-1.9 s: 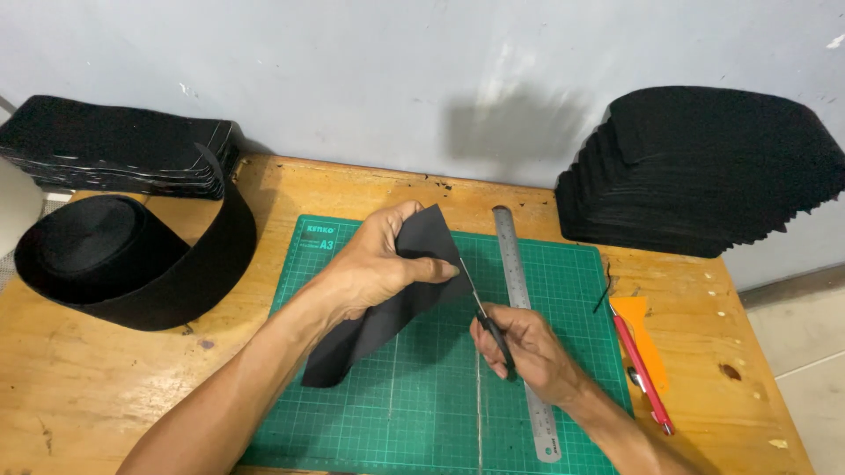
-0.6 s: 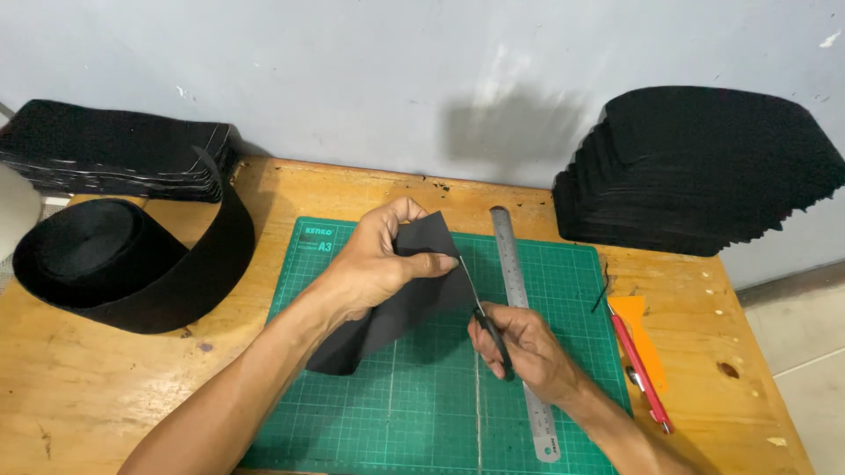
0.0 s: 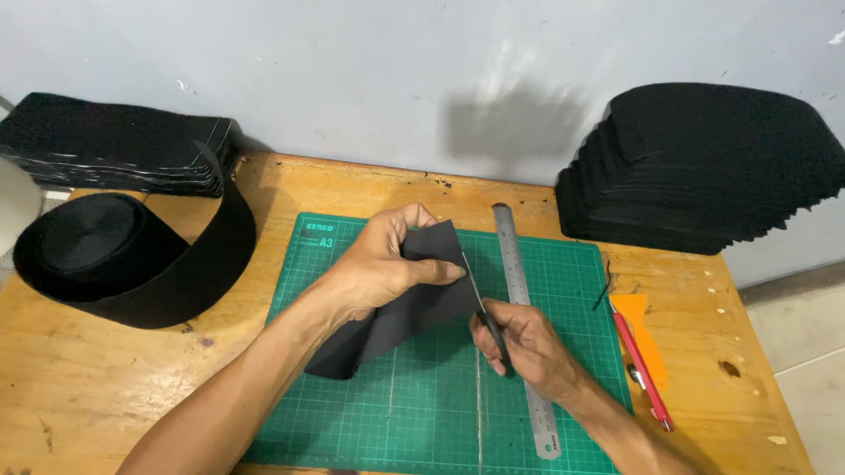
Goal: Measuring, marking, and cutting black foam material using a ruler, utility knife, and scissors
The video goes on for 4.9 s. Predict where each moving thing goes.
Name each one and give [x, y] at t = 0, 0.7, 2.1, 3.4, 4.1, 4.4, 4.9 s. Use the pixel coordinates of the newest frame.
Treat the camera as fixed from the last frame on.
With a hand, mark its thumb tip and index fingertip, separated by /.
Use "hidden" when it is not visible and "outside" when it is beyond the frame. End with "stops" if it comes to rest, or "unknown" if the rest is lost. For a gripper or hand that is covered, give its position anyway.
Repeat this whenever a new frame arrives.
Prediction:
black rectangular foam piece: [399, 307] [404, 307] [409, 316] [412, 318] stops
left hand: [460, 273]/[433, 248] [455, 261]/[436, 241] [460, 262]/[442, 246] [459, 258]/[444, 244] [462, 265]/[448, 248] [460, 254]/[448, 243] [461, 258]/[448, 243]

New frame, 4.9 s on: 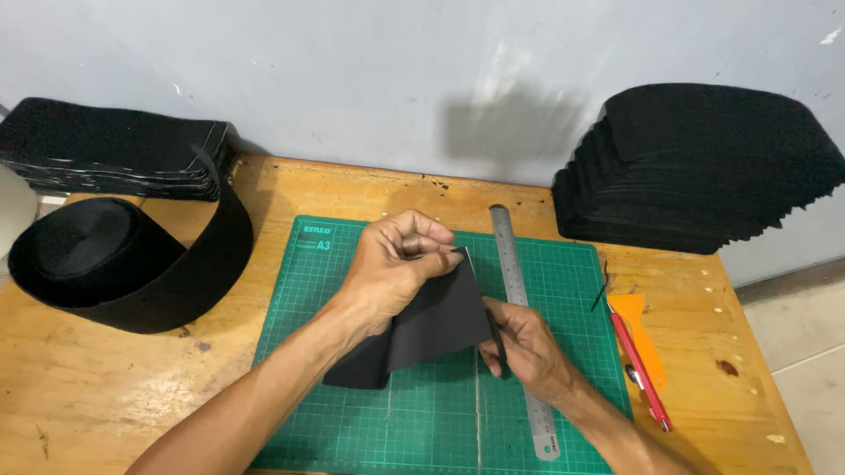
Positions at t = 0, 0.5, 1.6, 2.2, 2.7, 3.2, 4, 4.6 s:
right hand: [488, 319]/[482, 346] [482, 323]/[475, 346] [473, 321]/[481, 350] [477, 326]/[463, 340] [475, 325]/[458, 334] [477, 324]/[467, 344] [478, 322]/[485, 351] [475, 324]/[480, 349]

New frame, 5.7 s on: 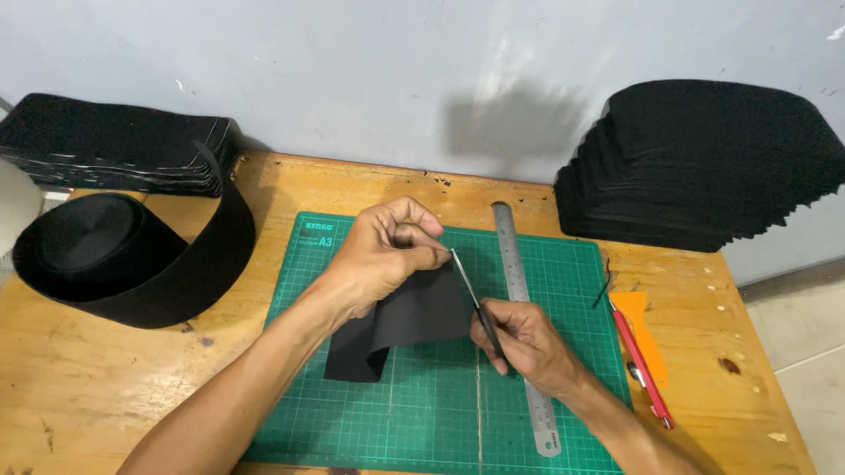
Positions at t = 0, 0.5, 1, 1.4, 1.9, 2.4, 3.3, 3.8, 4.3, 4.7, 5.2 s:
black rectangular foam piece: [397, 310] [395, 312] [396, 312] [397, 315] [395, 316] [394, 315] [400, 331] [377, 301] [373, 301] [375, 299] [382, 307]
black-handled scissors: [479, 309] [479, 311] [481, 308] [483, 307] [483, 308] [483, 310] [500, 294] [500, 305] [491, 308] stops
left hand: [447, 257]/[436, 235] [444, 259]/[435, 239] [445, 255]/[436, 238] [448, 259]/[442, 243] [449, 261]/[437, 242] [446, 261]/[433, 238] [468, 301]/[457, 232] [426, 255]/[418, 204] [422, 247]/[413, 202] [422, 248]/[408, 204] [432, 259]/[424, 214]
right hand: [477, 325]/[487, 351] [479, 326]/[487, 351] [476, 316]/[483, 345] [478, 322]/[491, 348] [478, 322]/[489, 348] [477, 322]/[490, 348] [482, 315]/[497, 299] [486, 320]/[498, 336] [478, 325]/[493, 344] [486, 328]/[495, 347] [481, 323]/[486, 347]

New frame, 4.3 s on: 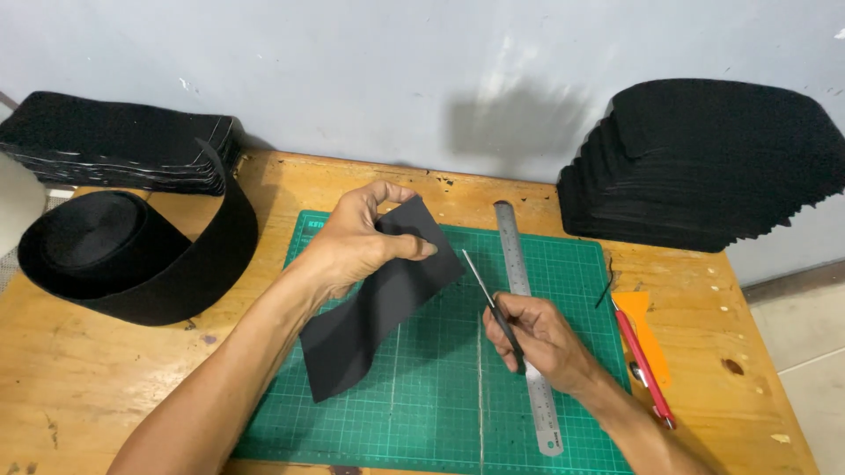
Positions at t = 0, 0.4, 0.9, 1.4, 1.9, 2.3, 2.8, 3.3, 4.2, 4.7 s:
black rectangular foam piece: [376, 300] [378, 297] [385, 306] [389, 318] [392, 326] [375, 310] [340, 299] [356, 307] [401, 323] [425, 333]
black-handled scissors: [494, 307] [490, 309] [488, 309] [488, 311] [490, 313] [540, 274] [633, 230] [584, 266] [564, 286] [568, 286]
left hand: [425, 246]/[416, 201] [425, 247]/[411, 203] [435, 258]/[427, 213] [445, 270]/[440, 227] [452, 281]/[446, 240] [429, 257]/[422, 241] [394, 238]/[387, 245] [400, 255]/[396, 253] [444, 270]/[431, 250] [456, 255]/[453, 263]
right hand: [481, 324]/[496, 343] [489, 327]/[498, 346] [484, 322]/[489, 346] [485, 325]/[488, 347] [480, 330]/[496, 351] [521, 288]/[520, 292] [629, 241]/[614, 249] [554, 284]/[585, 284] [555, 309]/[589, 289] [556, 289]/[557, 287]

